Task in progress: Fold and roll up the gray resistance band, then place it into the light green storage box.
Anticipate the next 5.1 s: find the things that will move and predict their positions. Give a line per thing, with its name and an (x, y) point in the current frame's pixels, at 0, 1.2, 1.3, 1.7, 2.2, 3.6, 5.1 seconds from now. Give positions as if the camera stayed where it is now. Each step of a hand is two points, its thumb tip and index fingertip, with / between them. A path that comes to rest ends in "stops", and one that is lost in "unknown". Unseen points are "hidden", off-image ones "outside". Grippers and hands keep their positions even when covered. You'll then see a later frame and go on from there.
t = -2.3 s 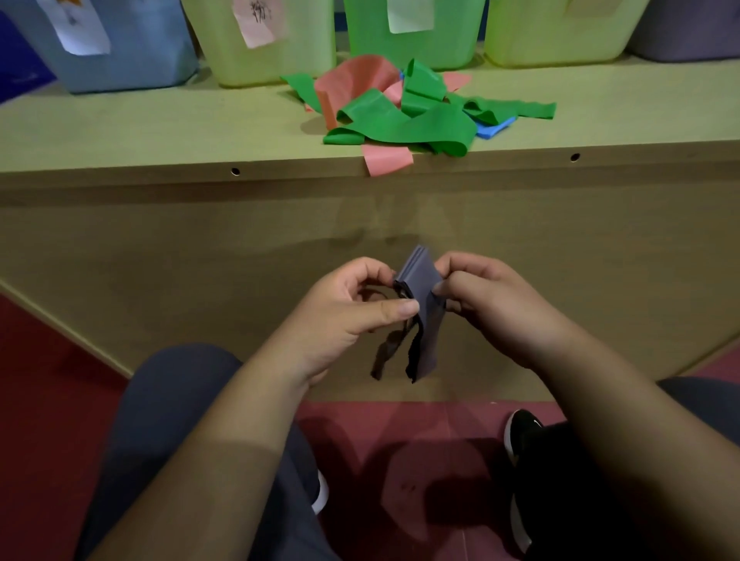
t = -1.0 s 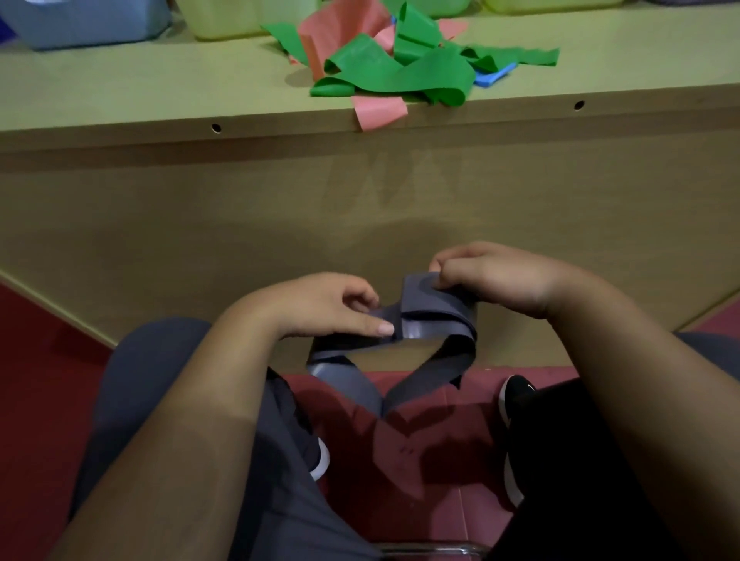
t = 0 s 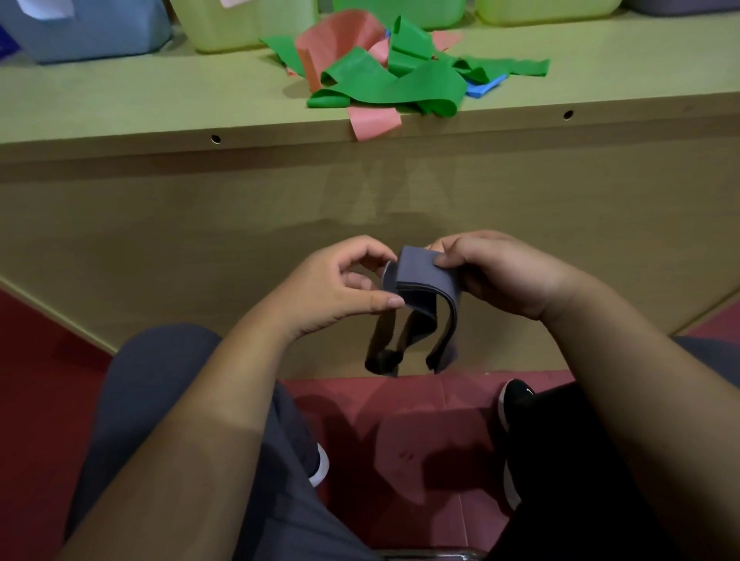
gray resistance band: (421, 291) (417, 300) (417, 300) (416, 299) (416, 301) (393, 280) (401, 288)
left hand: (400, 303)/(395, 263) (388, 306)/(391, 262) (388, 306)/(391, 262) (386, 304)/(387, 260) (388, 302)/(389, 260) (379, 254)/(374, 229) (384, 236)/(393, 235)
right hand: (441, 265)/(425, 272) (414, 281)/(408, 288) (414, 282)/(407, 289) (416, 281)/(406, 286) (416, 281)/(408, 287) (404, 260)/(405, 251) (411, 255)/(399, 239)

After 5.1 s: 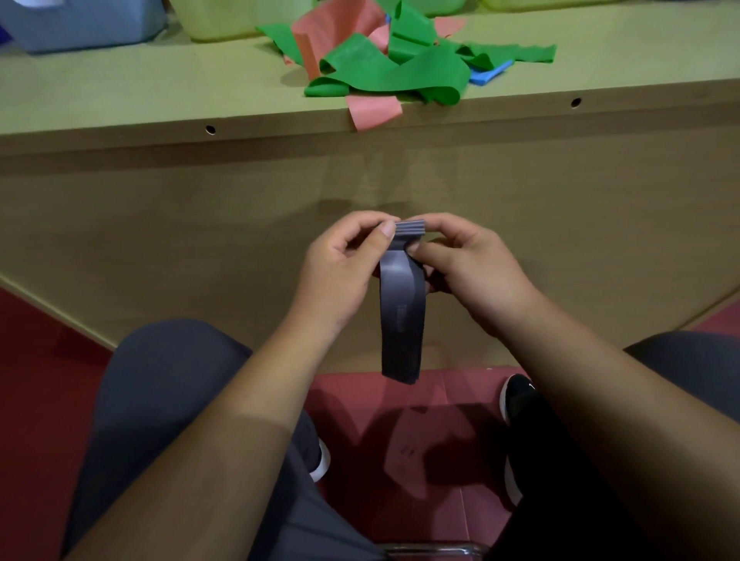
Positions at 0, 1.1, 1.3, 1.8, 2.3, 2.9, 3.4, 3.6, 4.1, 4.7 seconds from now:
gray resistance band: (402, 283) (407, 284) (404, 283) (398, 281) (396, 277) (389, 271) (399, 267) (401, 266) (395, 265) (406, 257)
left hand: (385, 229)/(393, 229) (395, 227)/(398, 242) (393, 238)/(399, 248) (391, 249)/(393, 234) (389, 271)/(389, 244) (384, 260)/(381, 245) (385, 241)/(385, 232) (385, 238)/(389, 237) (386, 247)/(382, 231) (390, 243)/(390, 229)
right hand: (412, 249)/(400, 232) (416, 234)/(408, 229) (413, 242)/(411, 225) (414, 244)/(402, 237) (408, 266)/(408, 237) (399, 273)/(404, 241) (404, 256)/(401, 221) (406, 257)/(405, 220) (404, 261)/(403, 232) (408, 244)/(408, 209)

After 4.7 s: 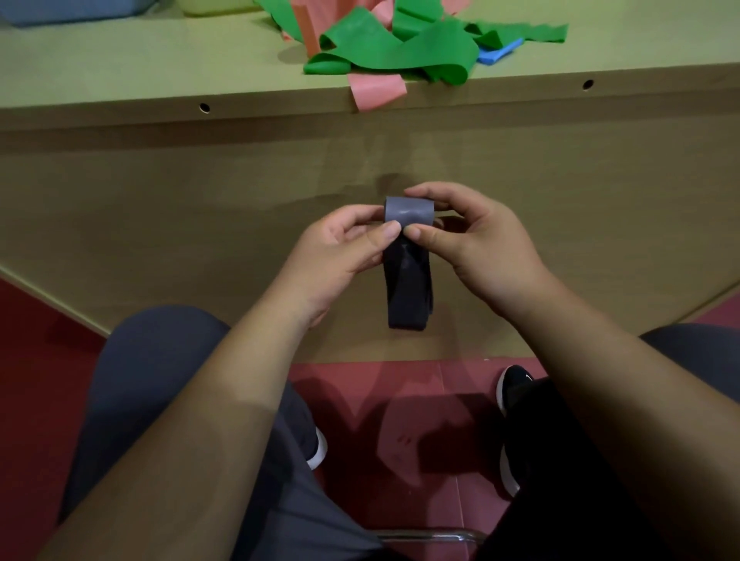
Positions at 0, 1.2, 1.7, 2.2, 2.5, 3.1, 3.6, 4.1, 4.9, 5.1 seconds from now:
gray resistance band: (408, 245) (401, 242) (399, 241) (396, 234) (399, 235) (405, 230) (402, 244) (401, 250) (387, 228) (387, 231)
left hand: (392, 230)/(392, 216) (389, 239)/(384, 220) (391, 238)/(387, 211) (393, 252)/(383, 200) (388, 256)/(377, 202) (389, 225)/(383, 197) (369, 212)/(391, 219) (376, 218)/(388, 217) (373, 207)/(374, 193) (368, 216)/(373, 195)
right hand: (410, 232)/(411, 195) (411, 229)/(408, 197) (410, 247)/(409, 197) (411, 224)/(402, 200) (409, 230)/(405, 198) (407, 237)/(411, 193) (416, 258)/(398, 201) (410, 255)/(397, 204) (405, 234)/(388, 218) (411, 242)/(396, 226)

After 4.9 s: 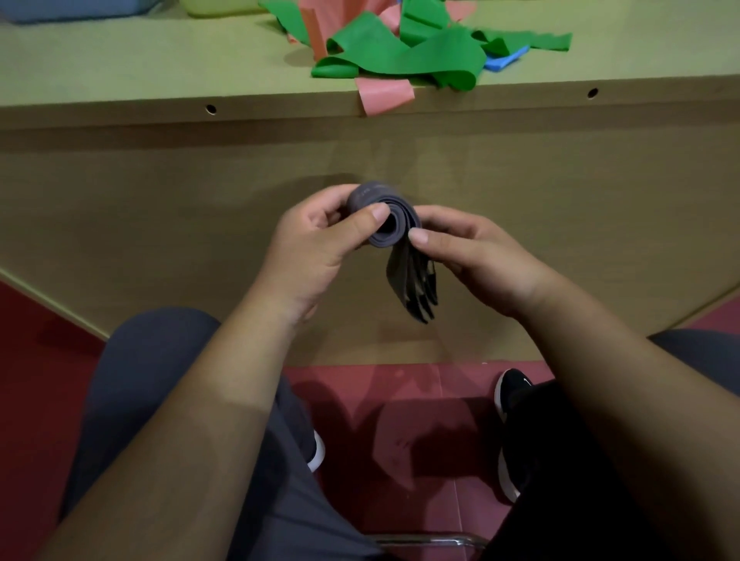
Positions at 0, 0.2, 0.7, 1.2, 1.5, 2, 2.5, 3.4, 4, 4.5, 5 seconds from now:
gray resistance band: (393, 231) (393, 235) (400, 235) (397, 242) (385, 244) (397, 249) (400, 254) (391, 242) (392, 243) (399, 237) (405, 241)
left hand: (380, 211)/(381, 196) (376, 219)/(380, 199) (372, 236)/(379, 206) (376, 232)/(377, 206) (385, 236)/(382, 203) (376, 247)/(380, 212) (383, 254)/(385, 216) (389, 230)/(381, 210) (367, 219)/(373, 216) (372, 219)/(386, 203) (374, 221)/(391, 204)
right hand: (411, 238)/(394, 222) (418, 246)/(401, 230) (430, 246)/(421, 235) (420, 259)/(410, 248) (409, 270)/(398, 237) (417, 268)/(406, 240) (426, 272)/(419, 259) (406, 254)/(401, 212) (419, 231)/(401, 206) (426, 236)/(408, 203) (430, 234)/(421, 201)

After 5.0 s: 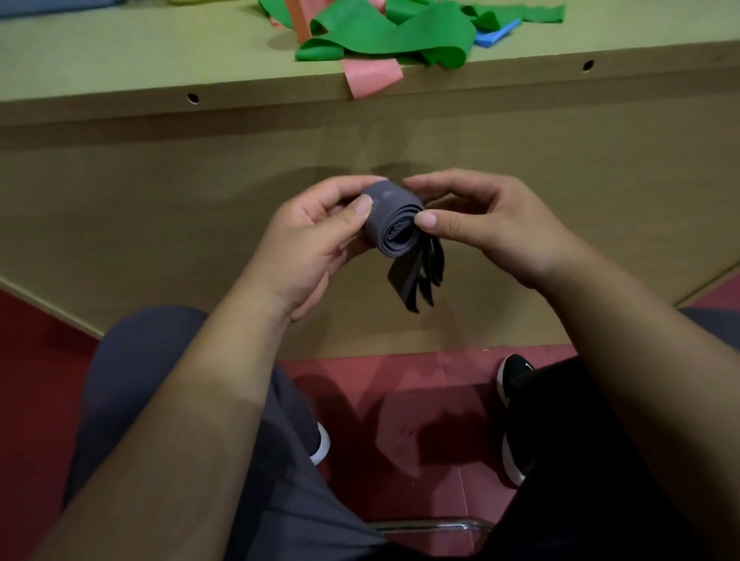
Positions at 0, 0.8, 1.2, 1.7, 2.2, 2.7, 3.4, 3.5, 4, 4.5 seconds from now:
gray resistance band: (399, 228) (395, 221) (393, 219) (397, 218) (395, 221) (395, 231) (402, 225) (401, 228) (411, 226) (496, 62)
left hand: (366, 208)/(383, 190) (367, 210)/(378, 185) (379, 220)/(372, 191) (395, 240)/(374, 178) (400, 258)/(385, 194) (399, 266)/(379, 203) (399, 245)/(397, 218) (397, 237)/(398, 223) (409, 249)/(390, 199) (479, 103)/(448, 43)
right hand: (423, 219)/(413, 186) (425, 208)/(410, 191) (428, 201)/(410, 191) (415, 224)/(408, 180) (418, 239)/(409, 191) (413, 243)/(405, 193) (417, 243)/(414, 190) (415, 248)/(411, 192) (422, 226)/(415, 192) (485, 126)/(498, 28)

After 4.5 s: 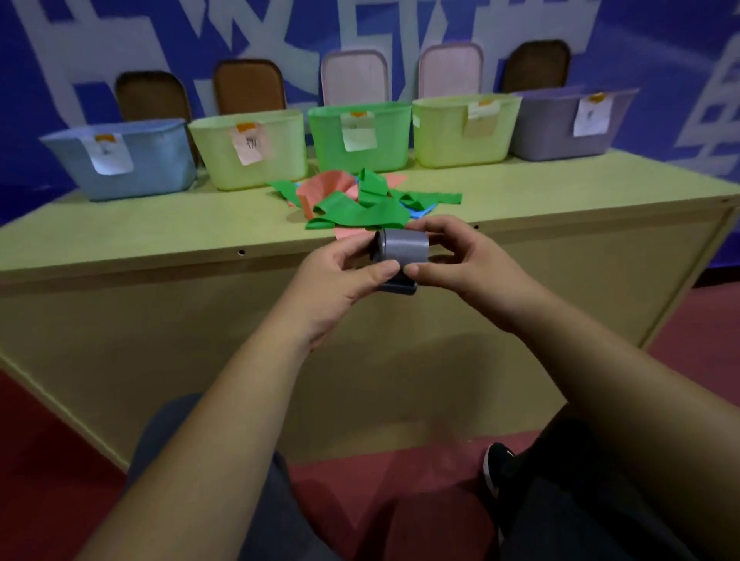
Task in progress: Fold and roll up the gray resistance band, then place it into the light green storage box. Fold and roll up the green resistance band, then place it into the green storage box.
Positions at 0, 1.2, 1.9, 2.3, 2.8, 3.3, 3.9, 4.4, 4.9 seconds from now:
gray resistance band: (401, 253) (423, 101) (452, 63) (479, 111) (483, 143) (483, 121) (474, 116) (474, 116) hidden
left hand: (399, 266)/(387, 234) (414, 94)/(410, 109) (450, 60)/(443, 76) (487, 98)/(467, 116) (488, 129)/(472, 146) (474, 110)/(471, 115) (377, 110)/(387, 111) (343, 198)/(353, 181) (337, 202)/(344, 194)
right hand: (407, 272)/(408, 231) (438, 98)/(433, 116) (475, 53)/(468, 64) (514, 93)/(504, 97) (515, 95)/(505, 99) (512, 86)/(503, 90) (422, 98)/(412, 99) (367, 199)/(365, 197) (365, 196)/(360, 191)

